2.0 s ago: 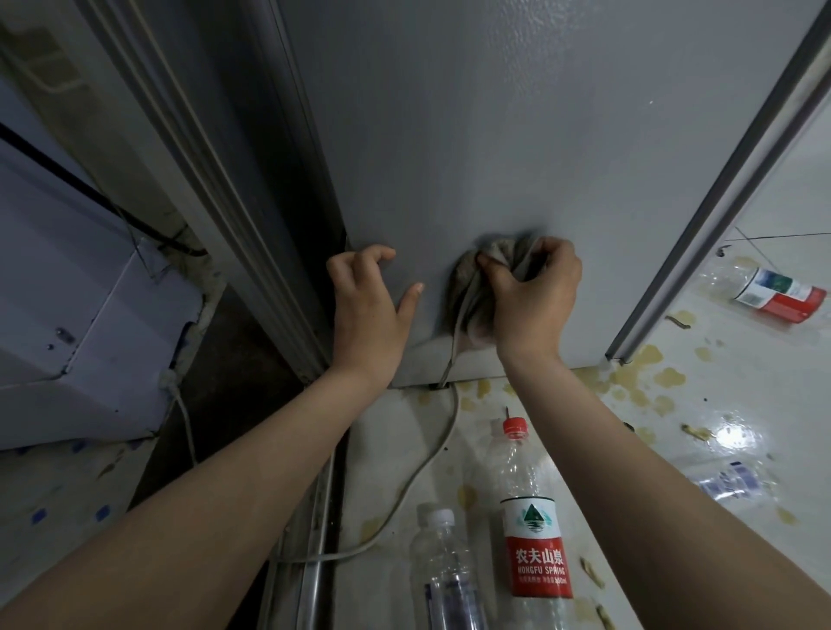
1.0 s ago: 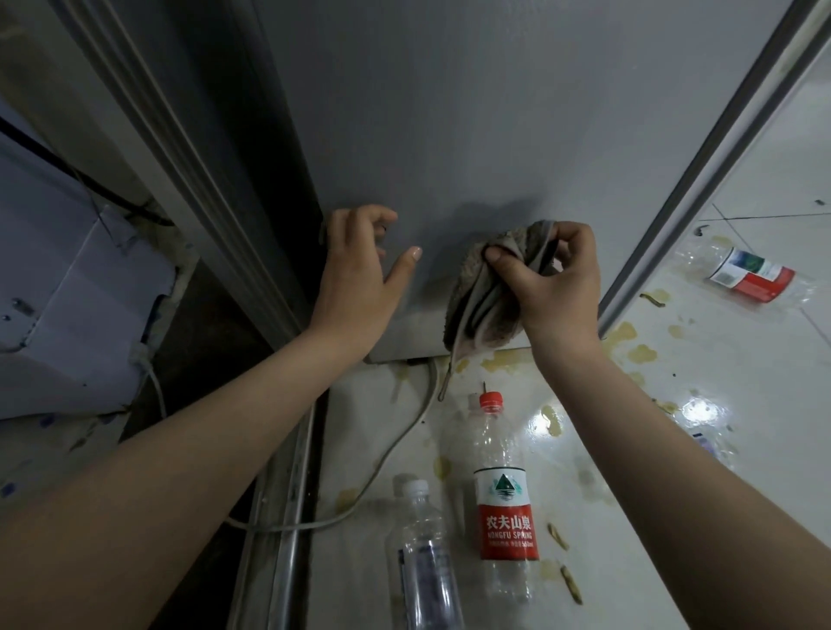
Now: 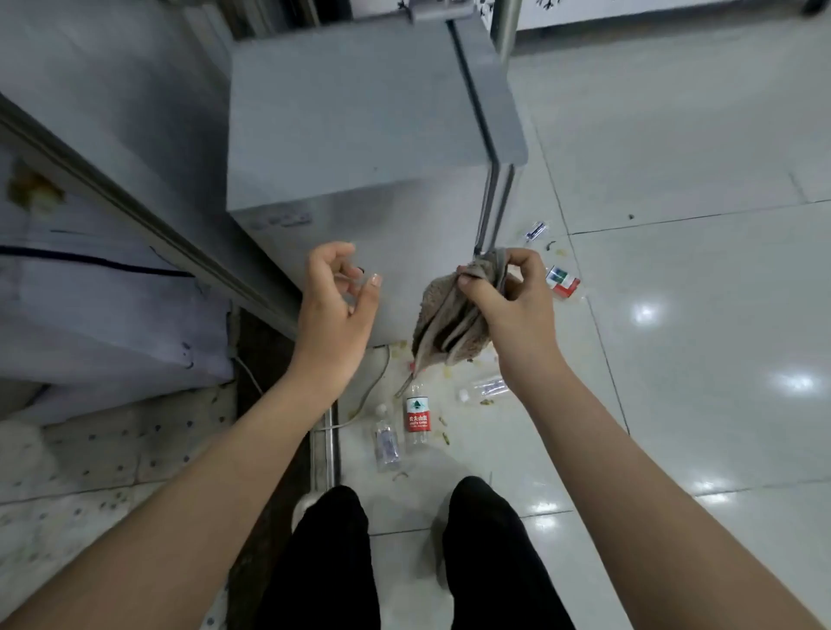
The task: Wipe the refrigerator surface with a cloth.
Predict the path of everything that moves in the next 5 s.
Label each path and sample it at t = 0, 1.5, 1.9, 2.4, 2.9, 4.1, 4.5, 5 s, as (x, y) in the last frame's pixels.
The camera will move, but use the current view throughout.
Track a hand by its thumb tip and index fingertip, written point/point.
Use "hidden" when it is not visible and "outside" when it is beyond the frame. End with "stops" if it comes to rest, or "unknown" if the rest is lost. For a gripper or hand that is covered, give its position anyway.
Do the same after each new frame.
gray-brown cloth: (454, 316) hidden hidden outside outside outside outside outside

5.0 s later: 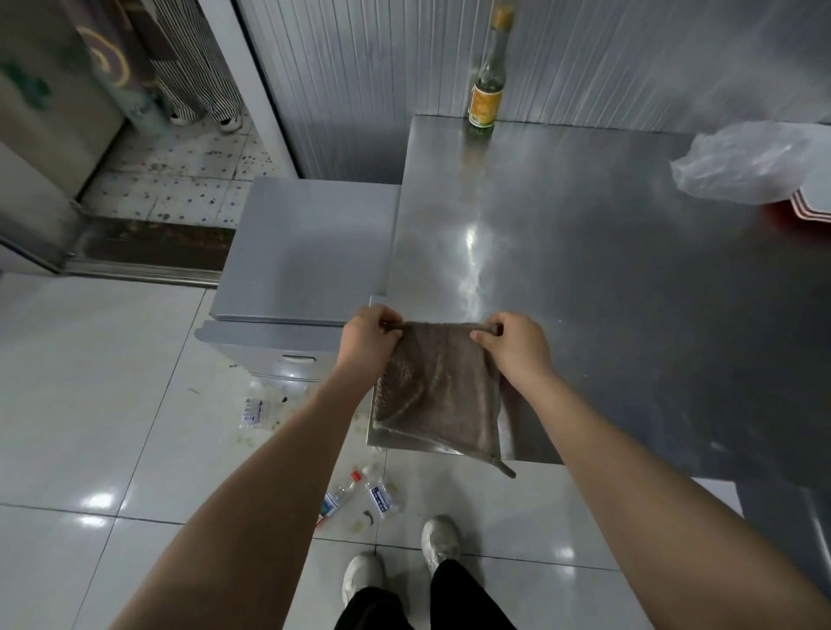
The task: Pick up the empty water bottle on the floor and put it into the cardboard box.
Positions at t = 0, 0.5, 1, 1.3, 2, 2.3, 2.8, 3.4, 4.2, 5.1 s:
gray-brown cloth: (439, 387) (437, 389) (422, 404) stops
red-capped water bottle: (332, 501) (332, 501) (332, 501) (332, 501) (332, 501) (332, 501) (332, 501) (333, 496) (290, 526) outside
small white-capped clear bottle: (380, 496) (380, 496) (380, 496) (380, 496) (380, 496) (380, 496) (380, 496) (379, 486) (348, 525) outside
left hand: (395, 331)/(396, 320) (388, 337)/(377, 320) (273, 433)/(254, 388) outside outside/(142, 613) (241, 571)/(231, 549) (315, 522)/(311, 512) (335, 503)/(325, 485) (298, 527)/(289, 519) outside
right hand: (472, 330)/(481, 333) (468, 334)/(488, 319) (340, 426)/(366, 381) (166, 628)/(224, 543) (259, 615)/(280, 585) (306, 567)/(323, 551) (348, 518)/(365, 506) (367, 495)/(383, 488) (343, 524)/(343, 539) outside

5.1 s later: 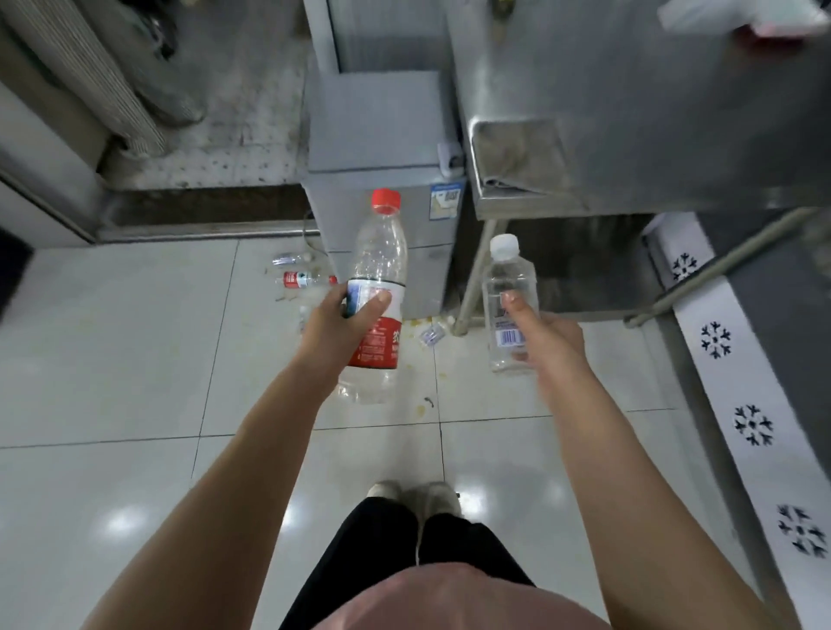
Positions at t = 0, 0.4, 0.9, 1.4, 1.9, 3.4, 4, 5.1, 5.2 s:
red-capped water bottle: (375, 301) (349, 337) (459, 623) hidden hidden hidden hidden hidden outside
small white-capped clear bottle: (510, 307) (551, 384) outside hidden hidden hidden hidden hidden hidden
left hand: (386, 293)/(377, 296) (371, 318)/(361, 313) outside/(492, 534) unknown
right hand: (502, 290)/(508, 319) (553, 356)/(552, 391) outside unknown

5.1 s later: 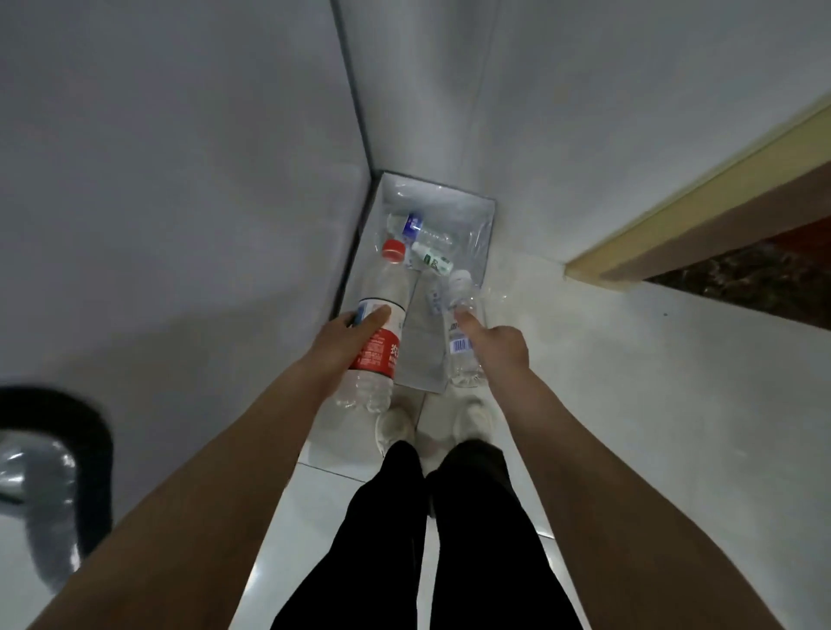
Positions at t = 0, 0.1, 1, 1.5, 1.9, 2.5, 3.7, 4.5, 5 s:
small white-capped clear bottle: (464, 331) (456, 319) (424, 327) (426, 329) (425, 332) (425, 332) (425, 332) hidden hidden
left hand: (389, 308)/(381, 319) (391, 304)/(385, 315) (397, 321)/(388, 337) (393, 329)/(375, 336) (390, 308)/(379, 300) (436, 252)/(419, 224) unknown
right hand: (458, 303)/(473, 343) (449, 295)/(461, 333) (418, 326)/(435, 327) (418, 322)/(438, 325) (424, 302)/(438, 298) (523, 254)/(545, 240) unknown

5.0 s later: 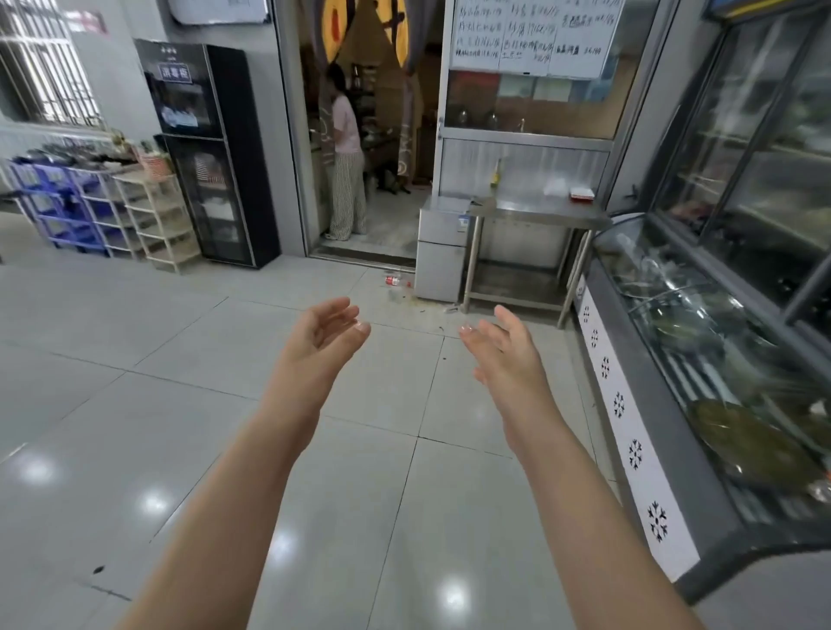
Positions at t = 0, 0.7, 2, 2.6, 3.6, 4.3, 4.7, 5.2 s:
small white-capped clear bottle: hidden (393, 296) (393, 296) (393, 296) (393, 296) (392, 297) (394, 296) (419, 297)
left hand: (364, 325)/(355, 298) (393, 218)/(389, 209) (405, 177)/(404, 178) (399, 186)/(399, 184) (394, 260)/(392, 258) (395, 294)/(388, 297) (397, 294)/(393, 297) (420, 293)/(419, 299)
right hand: (460, 322)/(491, 298) (444, 211)/(461, 211) (424, 186)/(431, 191) (415, 188)/(421, 192) (404, 261)/(408, 265) (404, 291)/(409, 296) (410, 294)/(415, 298) (436, 298)/(442, 303)

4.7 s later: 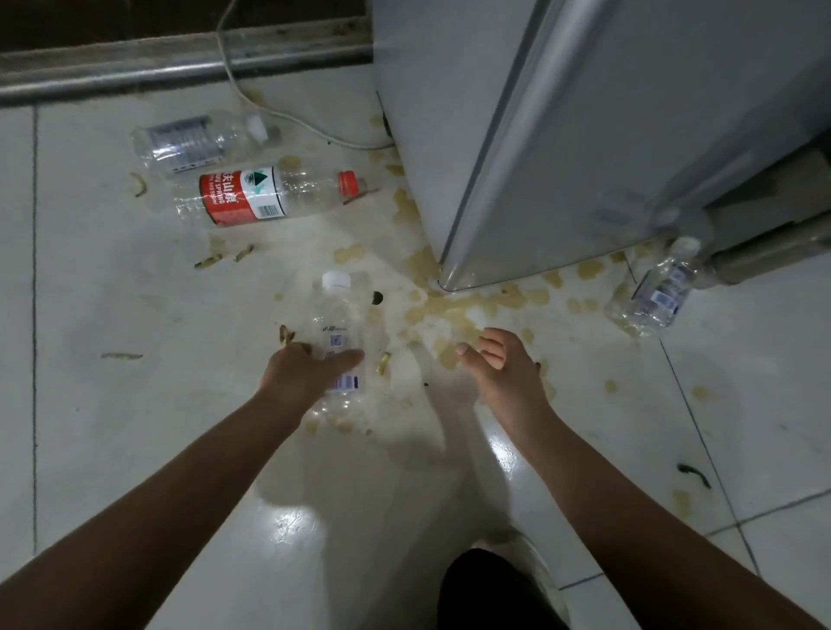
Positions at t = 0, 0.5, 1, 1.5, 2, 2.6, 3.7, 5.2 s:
small white-capped clear bottle: (338, 344) (531, 348) (580, 313) (596, 332) outside hidden hidden hidden
small white-capped clear bottle: (662, 292) (662, 292) (676, 286) (690, 318) outside hidden hidden hidden
left hand: (359, 350)/(341, 362) (572, 372)/(536, 366) (617, 336)/(597, 340) (660, 366)/(593, 349) outside unknown
right hand: (457, 344)/(479, 328) (626, 309)/(650, 313) (662, 296)/(691, 318) (685, 333)/(675, 360) outside unknown

